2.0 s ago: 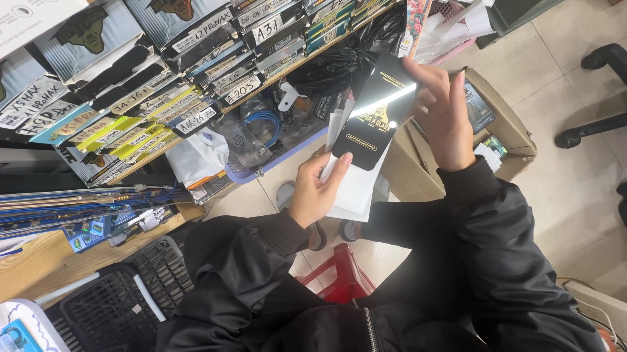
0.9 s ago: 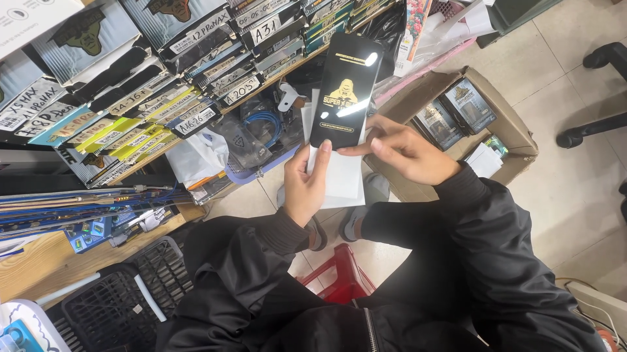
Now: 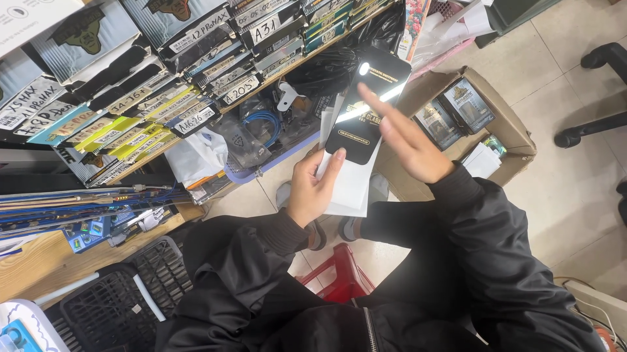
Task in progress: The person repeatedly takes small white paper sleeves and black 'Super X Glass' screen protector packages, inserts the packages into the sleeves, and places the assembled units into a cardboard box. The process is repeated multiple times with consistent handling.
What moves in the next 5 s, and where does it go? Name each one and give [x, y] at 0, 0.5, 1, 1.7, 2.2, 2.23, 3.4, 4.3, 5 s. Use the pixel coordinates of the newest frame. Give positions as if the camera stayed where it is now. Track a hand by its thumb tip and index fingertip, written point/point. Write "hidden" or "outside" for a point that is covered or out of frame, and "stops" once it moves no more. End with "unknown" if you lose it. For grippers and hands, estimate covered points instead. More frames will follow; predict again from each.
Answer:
black Super X Glass screen protector: [368, 107] [368, 105] [375, 111] [360, 104] [351, 97] [352, 96] [365, 103] [378, 113] [370, 109]
stack of white paper sleeves: [325, 132] [325, 132] [330, 134] [320, 129] [311, 125] [311, 125] [322, 129] [334, 132] [326, 131]
left hand: [340, 158]/[344, 162] [338, 157]/[344, 162] [343, 160]/[348, 166] [335, 153]/[341, 161] [329, 147]/[337, 151] [330, 146]/[337, 151] [340, 152]/[345, 159] [346, 160]/[346, 171] [341, 157]/[344, 164]
right hand: [386, 122]/[358, 93] [365, 144]/[332, 147] [428, 94]/[365, 104] [395, 113]/[364, 79] [381, 134]/[345, 133] [382, 133]/[344, 135] [397, 119]/[362, 96] [433, 92]/[385, 75] [370, 140]/[338, 133]

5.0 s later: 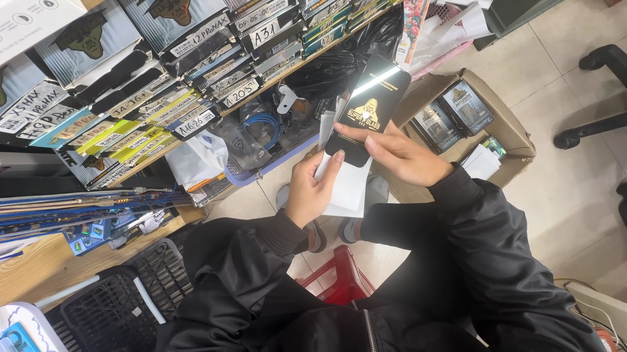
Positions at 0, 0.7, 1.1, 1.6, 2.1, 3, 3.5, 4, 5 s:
black Super X Glass screen protector: [368, 110] [373, 111] [375, 111] [350, 97] [346, 95] [360, 103] [337, 90] [361, 100] [365, 104]
white paper sleeve: [349, 185] [351, 187] [352, 188] [341, 176] [340, 174] [346, 181] [336, 173] [346, 180] [348, 183]
stack of white paper sleeves: [324, 132] [328, 134] [329, 133] [311, 126] [307, 125] [319, 128] [300, 123] [318, 127] [322, 129]
left hand: [340, 158]/[342, 164] [341, 160]/[345, 166] [343, 160]/[341, 172] [329, 149]/[336, 152] [328, 149]/[334, 149] [336, 154]/[341, 161] [321, 145]/[328, 146] [334, 152]/[341, 156] [340, 155]/[345, 160]
right hand: [368, 140]/[337, 133] [400, 110]/[349, 133] [432, 87]/[391, 66] [385, 126]/[347, 111] [385, 125]/[346, 144] [413, 96]/[393, 65] [374, 139]/[343, 151] [419, 101]/[366, 120] [393, 123]/[362, 93]

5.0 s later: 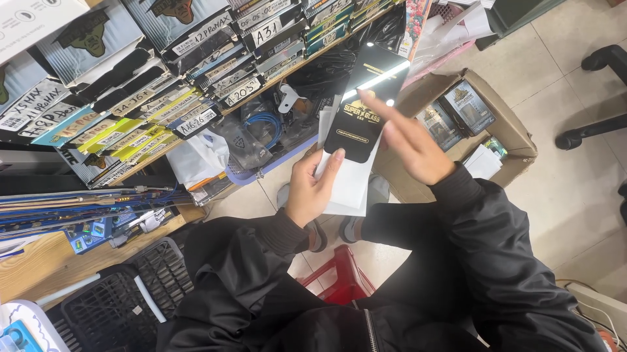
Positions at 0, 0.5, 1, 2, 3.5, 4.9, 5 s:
black Super X Glass screen protector: [366, 104] [367, 104] [375, 108] [380, 110] [412, 81] [377, 122] [373, 129]
stack of white paper sleeves: [323, 129] [324, 129] [329, 130] [332, 131] [329, 130] [335, 133] [335, 133]
left hand: [341, 155]/[347, 160] [338, 156]/[343, 158] [344, 159]/[349, 163] [345, 162]/[349, 164] [343, 155]/[346, 155] [347, 158]/[338, 177] [346, 158]/[341, 172]
right hand: [394, 124]/[364, 93] [369, 145]/[332, 148] [414, 111]/[354, 127] [377, 121]/[376, 106] [413, 97]/[415, 85] [394, 110]/[405, 73] [389, 113]/[398, 76]

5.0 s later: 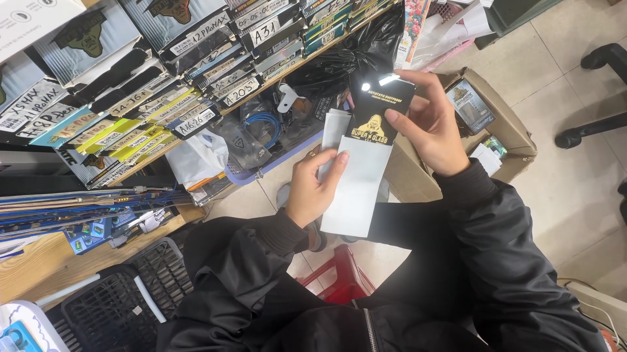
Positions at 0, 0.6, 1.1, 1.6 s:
white paper sleeve: [356, 187] [353, 184] [356, 173] [400, 163]
stack of white paper sleeves: [334, 133] [328, 133] [326, 132] [351, 166]
left hand: [345, 158]/[340, 172] [343, 155]/[346, 158] [343, 151]/[345, 152] [354, 165]/[358, 162]
right hand: [388, 113]/[397, 76] [379, 127]/[374, 111] [371, 142]/[367, 120] [412, 176]/[415, 169]

